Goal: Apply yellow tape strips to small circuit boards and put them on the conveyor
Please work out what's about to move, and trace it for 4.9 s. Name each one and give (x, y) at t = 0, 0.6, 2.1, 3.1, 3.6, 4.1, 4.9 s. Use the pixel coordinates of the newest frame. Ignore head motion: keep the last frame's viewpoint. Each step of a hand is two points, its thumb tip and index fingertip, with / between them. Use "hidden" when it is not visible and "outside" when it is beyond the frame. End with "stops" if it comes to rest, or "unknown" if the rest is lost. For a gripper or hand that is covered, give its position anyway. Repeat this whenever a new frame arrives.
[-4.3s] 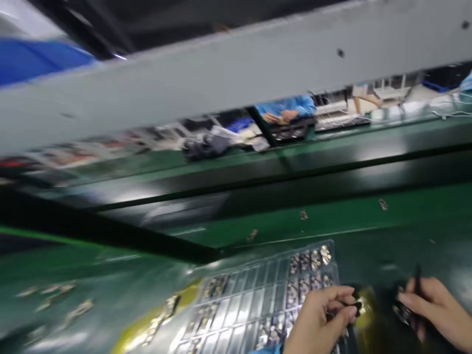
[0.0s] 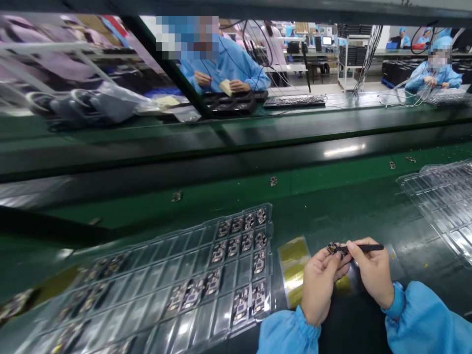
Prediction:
black tweezers: (363, 248) (363, 251) (376, 238) (372, 240) (357, 241) (356, 241) (367, 234)
small circuit board: (336, 249) (337, 250) (224, 194) stops
small circuit board: (274, 181) (274, 181) (239, 183) (356, 292) (355, 296) (353, 293) (330, 247)
left hand: (345, 252)/(344, 248) (335, 249)/(340, 248) (247, 179)/(241, 182) (333, 301)/(346, 303) (341, 303)/(346, 308) (341, 303)/(348, 305) (339, 250)/(331, 245)
right hand: (349, 243)/(349, 249) (349, 247)/(346, 251) (370, 235)/(366, 227) (362, 244)/(363, 247) (347, 248)/(351, 248) (345, 249)/(350, 250) (361, 227)/(360, 233)

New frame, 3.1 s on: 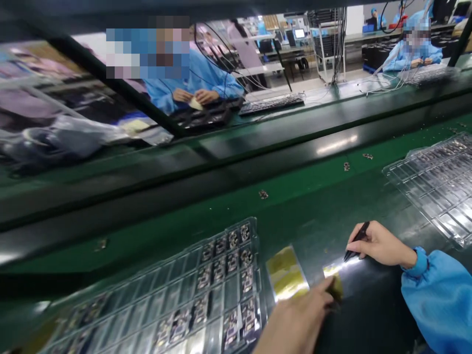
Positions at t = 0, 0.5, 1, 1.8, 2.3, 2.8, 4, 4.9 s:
black tweezers: (357, 240) (342, 243) (342, 242) (350, 235) (342, 243) (342, 244) (355, 237) (347, 241)
small circuit board: (332, 307) (339, 304) (337, 301) (306, 259) (305, 261) (308, 259) (306, 257) (239, 204)
left hand: (320, 311)/(335, 310) (334, 308)/(340, 311) (333, 307)/(342, 307) (323, 256)/(317, 250) (325, 256)/(321, 252) (325, 256)/(319, 252) (309, 255)/(308, 257) unknown
right hand: (346, 246)/(348, 248) (332, 252)/(337, 251) (330, 254)/(336, 253) (342, 229)/(344, 234) (331, 242)/(331, 246) (328, 244)/(329, 247) (341, 236)/(339, 233) (334, 247)/(337, 249)

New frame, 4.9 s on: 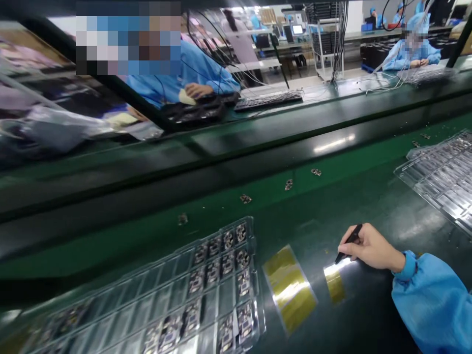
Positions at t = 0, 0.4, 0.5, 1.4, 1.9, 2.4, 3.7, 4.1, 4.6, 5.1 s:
black tweezers: (350, 242) (347, 247) (346, 247) (348, 239) (349, 236) (349, 236) (353, 233) (351, 238) stops
small circuit board: (288, 185) (288, 185) (288, 185) (288, 185) (263, 193) (256, 198) (339, 259) (314, 269) (307, 270) (309, 270)
right hand: (337, 248)/(339, 250) (338, 257)/(339, 257) (338, 257)/(339, 257) (337, 242)/(343, 245) (338, 236)/(343, 239) (337, 237)/(342, 239) (345, 230)/(344, 235) (338, 238)/(339, 242) stops

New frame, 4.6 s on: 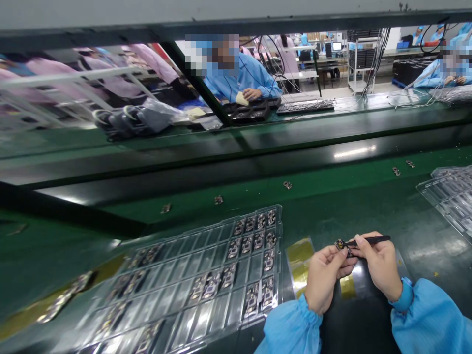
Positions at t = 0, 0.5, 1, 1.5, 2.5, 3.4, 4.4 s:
black tweezers: (369, 241) (369, 242) (369, 250) (371, 248) (373, 250) (367, 265) (380, 247)
right hand: (357, 237)/(356, 241) (357, 238)/(355, 242) (355, 248)/(350, 246) (356, 247)/(352, 246) (357, 247)/(352, 249) (356, 264)/(349, 257) (366, 245)/(363, 240)

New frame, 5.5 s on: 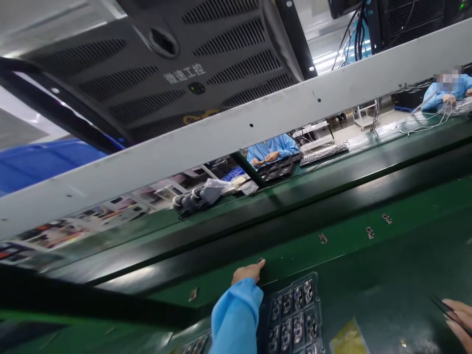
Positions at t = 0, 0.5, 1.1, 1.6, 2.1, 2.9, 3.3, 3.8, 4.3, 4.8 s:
black tweezers: hidden (470, 317) (440, 338) (438, 337) (442, 324) (450, 328) (468, 320) (471, 317) (450, 330) (436, 334)
small circuit board: hidden (279, 263) outside outside outside outside outside outside outside outside

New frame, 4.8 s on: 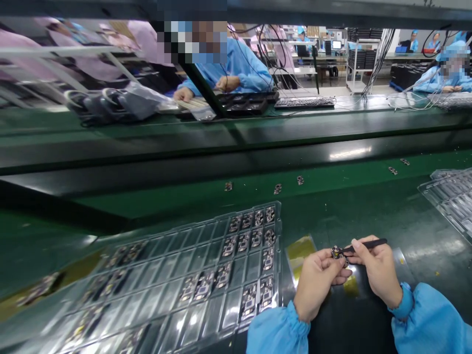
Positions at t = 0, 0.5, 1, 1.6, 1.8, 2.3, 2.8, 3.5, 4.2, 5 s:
black tweezers: (366, 246) (366, 246) (367, 248) (375, 244) (374, 245) (380, 246) (383, 237) (366, 252) (371, 247) (367, 245)
small circuit board: (340, 256) (340, 255) (342, 255) (333, 209) (324, 171) (313, 175) stops
small circuit board: (277, 189) (277, 189) (277, 189) (277, 189) (277, 189) (240, 179) (210, 172) (369, 317) (365, 308) (341, 256)
left hand: (349, 259)/(347, 258) (350, 259)/(347, 257) (342, 252)/(346, 258) (332, 206)/(333, 214) (307, 172)/(307, 177) unknown
right hand: (354, 242)/(354, 247) (353, 242)/(354, 247) (354, 244)/(353, 249) (364, 243)/(360, 237) (362, 245)/(358, 239) (371, 244)/(368, 237) (371, 235)/(366, 234) (357, 260)/(360, 257) (360, 249)/(365, 249) (356, 242)/(356, 247)

